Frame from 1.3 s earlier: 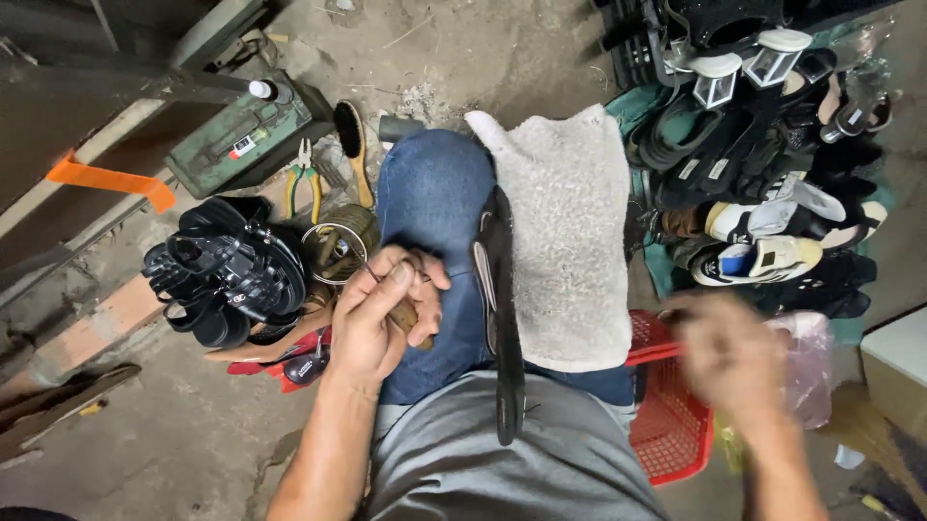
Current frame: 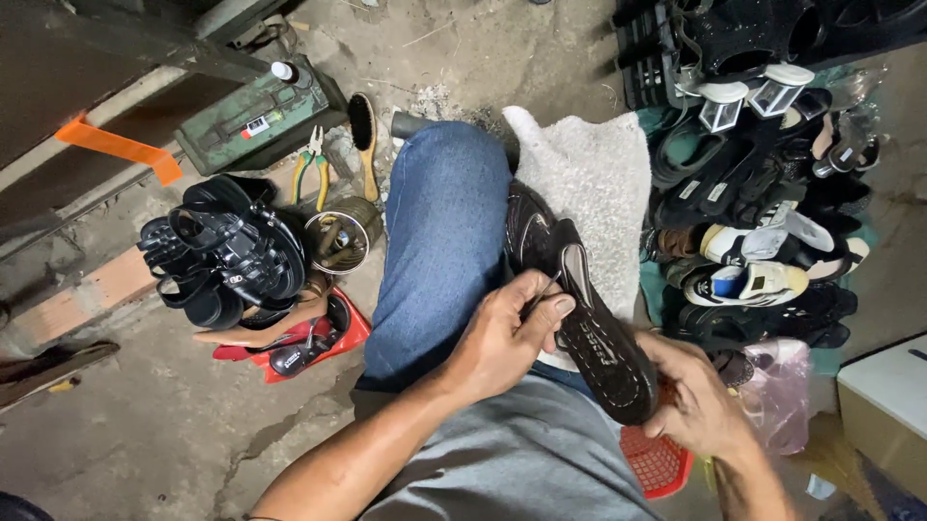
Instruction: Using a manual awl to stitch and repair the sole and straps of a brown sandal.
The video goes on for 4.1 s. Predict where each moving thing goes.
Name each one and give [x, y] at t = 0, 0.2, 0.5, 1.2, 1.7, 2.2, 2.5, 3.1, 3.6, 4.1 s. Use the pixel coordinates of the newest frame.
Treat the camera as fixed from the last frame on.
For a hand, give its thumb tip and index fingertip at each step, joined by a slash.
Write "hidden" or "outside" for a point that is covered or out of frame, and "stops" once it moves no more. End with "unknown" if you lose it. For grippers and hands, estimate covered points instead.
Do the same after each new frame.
brown sandal: [577, 301] [575, 296] [609, 287] [619, 307] [614, 296] [616, 294] [614, 295] [638, 273] [652, 276] [638, 325]
wooden-handled awl: [532, 302] [532, 297] [550, 308] [513, 302] [513, 297] [519, 273] [522, 288] [550, 317] [563, 318] [553, 327]
left hand: [563, 307]/[560, 315] [562, 303]/[559, 311] [588, 315]/[587, 316] [542, 314]/[534, 283] [523, 317]/[517, 264] [562, 298]/[531, 245] [512, 331]/[526, 284] [539, 345]/[562, 315] [550, 351]/[573, 329] [516, 368]/[553, 317]
right hand: [647, 439]/[600, 348] [629, 419]/[609, 364] [650, 338]/[626, 324] [656, 366]/[646, 340] [649, 339]/[632, 328] [650, 331]/[634, 319] [645, 336]/[638, 322] [690, 296]/[674, 290] [700, 297]/[687, 289] [654, 352]/[655, 348]

